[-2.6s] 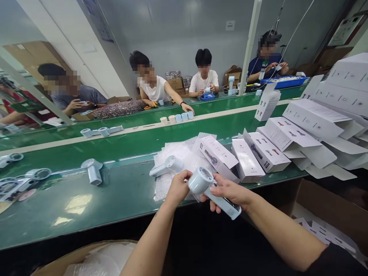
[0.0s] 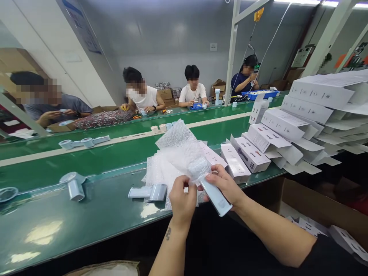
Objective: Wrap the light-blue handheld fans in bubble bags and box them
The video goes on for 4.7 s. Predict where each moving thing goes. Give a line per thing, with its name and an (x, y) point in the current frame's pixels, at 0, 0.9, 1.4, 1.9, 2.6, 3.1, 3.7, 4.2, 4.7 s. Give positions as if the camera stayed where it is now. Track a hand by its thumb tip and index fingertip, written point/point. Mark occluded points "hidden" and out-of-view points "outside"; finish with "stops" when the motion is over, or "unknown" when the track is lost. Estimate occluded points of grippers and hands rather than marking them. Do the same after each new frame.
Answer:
light-blue handheld fan: (210, 186) (269, 242) (246, 223) (194, 135) hidden hidden hidden hidden hidden
light-blue handheld fan: (74, 186) (74, 186) (74, 186) (74, 186) (74, 186) (74, 186) (74, 186) (74, 186) (75, 178)
bubble bag: (183, 149) (269, 241) (242, 220) (187, 133) hidden hidden hidden hidden hidden
white fan box: (235, 163) (235, 163) (235, 163) (246, 157) (250, 155) (212, 111) (215, 119) stops
left hand: (190, 183)/(192, 184) (247, 242)/(250, 237) (239, 218)/(238, 223) (197, 135)/(194, 130) (257, 161)/(255, 161) (174, 224)/(182, 194) (160, 194)/(164, 184) (113, 189)/(114, 186) (84, 178)/(93, 180)
right hand: (206, 175)/(210, 171) (282, 223)/(291, 228) (222, 151)/(226, 145) (247, 157)/(243, 137) (259, 172)/(259, 151) (214, 115)/(218, 100) (200, 131)/(202, 130) (186, 161)/(187, 163) (179, 163)/(179, 165)

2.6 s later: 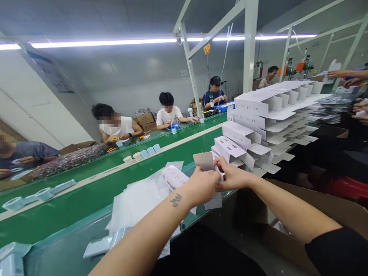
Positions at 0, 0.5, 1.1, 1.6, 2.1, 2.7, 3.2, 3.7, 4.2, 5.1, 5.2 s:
light-blue handheld fan: (11, 259) (11, 259) (11, 259) (11, 259) (8, 257) (135, 217) (139, 213) (152, 207) (153, 209) (158, 204) (159, 202)
bubble bag: hidden (144, 211) (138, 210) (147, 206) (145, 203) (150, 193) (155, 186) (148, 186) (142, 193) (130, 201) (130, 202)
white fan box: (210, 175) (176, 136) (184, 141) stops
left hand: (214, 181)/(213, 181) outside/(149, 238) (119, 246)/(125, 232) (59, 258)/(64, 252) (22, 253)/(36, 251) (136, 238)/(127, 233) (135, 237)/(134, 225) (133, 204)/(134, 198) (129, 203)/(134, 199) (136, 206)/(138, 202) (137, 204)/(138, 199)
right hand: (218, 191)/(216, 169) (179, 139)/(181, 125) (164, 159)/(168, 157) (150, 197)/(155, 196) (146, 199)/(148, 201) (145, 188)/(145, 196) (145, 190)/(145, 191) (139, 203)/(146, 186) (142, 206)/(147, 191) (144, 195)/(154, 188) (145, 194)/(156, 186)

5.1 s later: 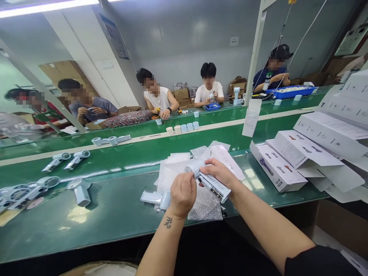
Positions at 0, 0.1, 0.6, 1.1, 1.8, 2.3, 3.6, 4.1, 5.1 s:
light-blue handheld fan: (208, 181) (208, 178) (213, 177) outside outside outside hidden (282, 147) (287, 156)
bubble bag: (178, 167) (178, 168) (173, 161) (231, 253) (247, 265) outside hidden (280, 145) (286, 153)
white fan box: (277, 167) (277, 167) (277, 167) (277, 167) (277, 167) (277, 167) (277, 156) (274, 179) (275, 173)
left hand: (190, 176)/(193, 173) (190, 174)/(192, 170) (197, 180)/(195, 169) outside outside outside unknown
right hand: (199, 169)/(205, 163) (198, 168)/(205, 162) (204, 160)/(209, 157) (288, 253)/(286, 254) (300, 275)/outside outside (256, 151)/(267, 134) (275, 174)/(272, 168) (263, 184)/(267, 149)

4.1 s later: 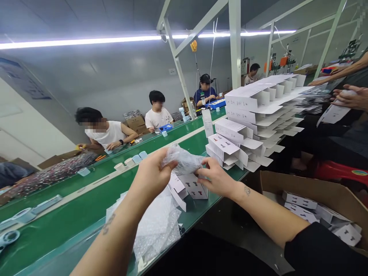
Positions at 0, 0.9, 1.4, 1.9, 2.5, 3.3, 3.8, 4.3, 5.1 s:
light-blue handheld fan: (183, 160) (191, 164) (196, 166) hidden hidden hidden hidden hidden hidden
light-blue handheld fan: (108, 262) (108, 262) (108, 262) (108, 262) (108, 262) (108, 262) (107, 271) (102, 266) (109, 258)
bubble bag: (182, 159) (190, 163) (195, 164) (201, 174) hidden hidden hidden hidden hidden
bubble bag: hidden hidden hidden hidden (136, 211) (119, 217) (132, 216) (117, 222) (109, 224)
white fan box: (194, 184) (194, 180) (197, 182) (197, 182) (178, 132) (200, 131) stops
right hand: (200, 178)/(197, 175) (198, 189)/(194, 159) (199, 188)/(199, 166) (199, 192)/(199, 164) (176, 141)/(183, 129) (137, 206)/(137, 190) (135, 199)/(139, 196) (120, 227)/(126, 230) (100, 257)/(115, 225)

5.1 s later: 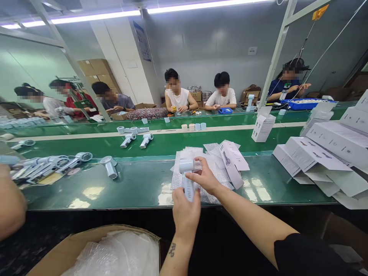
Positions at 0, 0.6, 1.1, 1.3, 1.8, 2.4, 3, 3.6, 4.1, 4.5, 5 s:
light-blue handheld fan: (188, 178) (224, 200) (300, 272) outside outside outside outside outside (313, 264) (312, 230) (266, 155)
bubble bag: (193, 157) (198, 164) (250, 203) (266, 209) (270, 216) (270, 215) (266, 235) (288, 243) (309, 264) (304, 230) (269, 151)
left hand: (196, 191)/(187, 192) (202, 191)/(199, 186) (267, 250)/(255, 250) (286, 265)/(278, 257) (291, 261)/(298, 264) (294, 261)/(300, 264) (291, 266)/(294, 261) (287, 273)/(297, 267) (297, 256)/(305, 251) (323, 241)/(311, 212) (263, 140)/(257, 142)
right hand: (188, 173)/(193, 161) (218, 194)/(211, 172) (288, 269)/(266, 212) outside/(288, 225) (305, 271)/(301, 258) (307, 253)/(305, 251) (305, 261)/outside outside (336, 275)/outside (342, 214)/(341, 223) outside

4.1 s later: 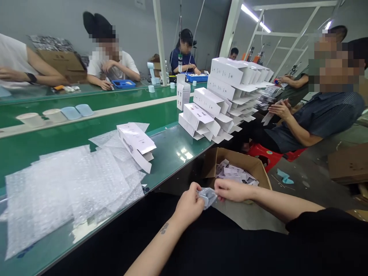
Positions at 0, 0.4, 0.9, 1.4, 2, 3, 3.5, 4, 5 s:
light-blue handheld fan: (207, 197) (198, 181) (143, 134) (155, 103) hidden hidden hidden hidden hidden
bubble bag: (207, 196) (198, 180) (140, 130) (155, 102) (177, 116) hidden hidden hidden hidden
bubble bag: hidden hidden hidden hidden hidden (126, 133) (73, 125) outside (65, 204)
white fan box: (198, 117) (198, 117) (198, 117) (166, 136) (171, 134) (141, 99) (138, 94) stops
white fan box: (136, 142) (136, 142) (136, 142) (136, 142) (136, 142) (136, 142) (141, 145) (70, 174) hidden
left hand: (198, 202)/(201, 194) (203, 186)/(196, 167) (124, 117)/(123, 123) (154, 102)/(144, 95) (167, 116)/(172, 110) (125, 129)/(116, 127) (65, 114)/(53, 113) outside outside
right hand: (215, 195)/(220, 195) (206, 162)/(209, 166) (221, 114)/(219, 112) (171, 100)/(167, 98) (173, 135)/(173, 117) (145, 106)/(148, 96) (131, 148)/(136, 126) (69, 181)/(26, 171) (131, 156)/(122, 155)

